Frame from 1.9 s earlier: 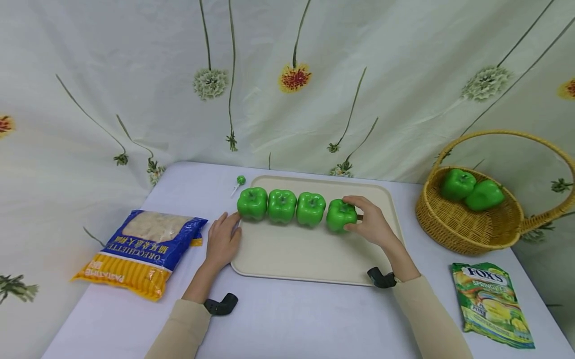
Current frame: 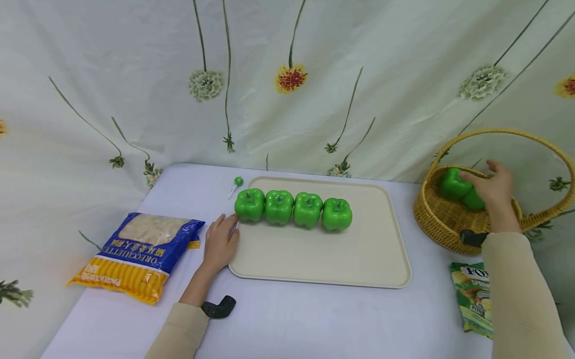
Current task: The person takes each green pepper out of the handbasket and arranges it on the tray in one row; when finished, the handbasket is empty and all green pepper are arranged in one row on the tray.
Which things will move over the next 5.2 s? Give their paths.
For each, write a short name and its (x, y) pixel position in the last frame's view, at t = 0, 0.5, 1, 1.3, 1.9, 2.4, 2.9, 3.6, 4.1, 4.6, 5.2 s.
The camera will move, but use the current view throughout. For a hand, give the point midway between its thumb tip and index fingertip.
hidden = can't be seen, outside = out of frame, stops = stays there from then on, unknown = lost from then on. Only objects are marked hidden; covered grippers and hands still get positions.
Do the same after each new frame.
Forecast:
green bell pepper: (455, 184) (455, 184) (456, 184) (456, 183) (454, 184) (455, 184) (468, 178) (488, 184) (435, 198) (378, 203) (368, 215)
right hand: (464, 164) (459, 170) (454, 174) (452, 175) (451, 178) (452, 179) (466, 173) (488, 181) (433, 194) (375, 201) (363, 211)

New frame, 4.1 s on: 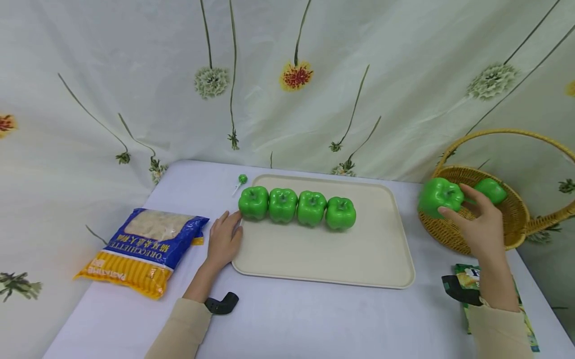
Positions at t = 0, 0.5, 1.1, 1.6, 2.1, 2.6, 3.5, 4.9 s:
green bell pepper: (440, 198) (383, 203) (372, 214) stops
right hand: (439, 194) (380, 201) (367, 210) (364, 212) (363, 212) (368, 207) (500, 161) (481, 195)

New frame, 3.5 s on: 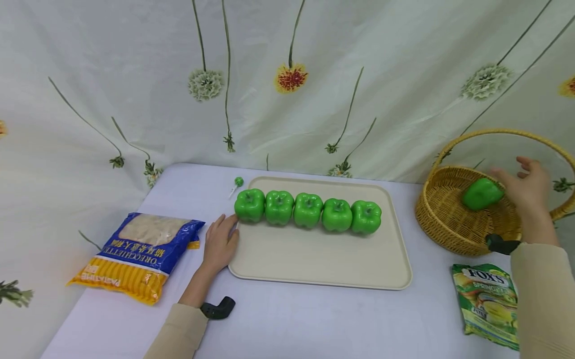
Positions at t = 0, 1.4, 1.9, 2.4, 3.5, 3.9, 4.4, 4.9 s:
green bell pepper: (482, 193) (479, 196) (485, 194) (490, 191) (415, 196) (409, 210) (400, 218) (395, 219)
right hand: (495, 161) (477, 195) unknown

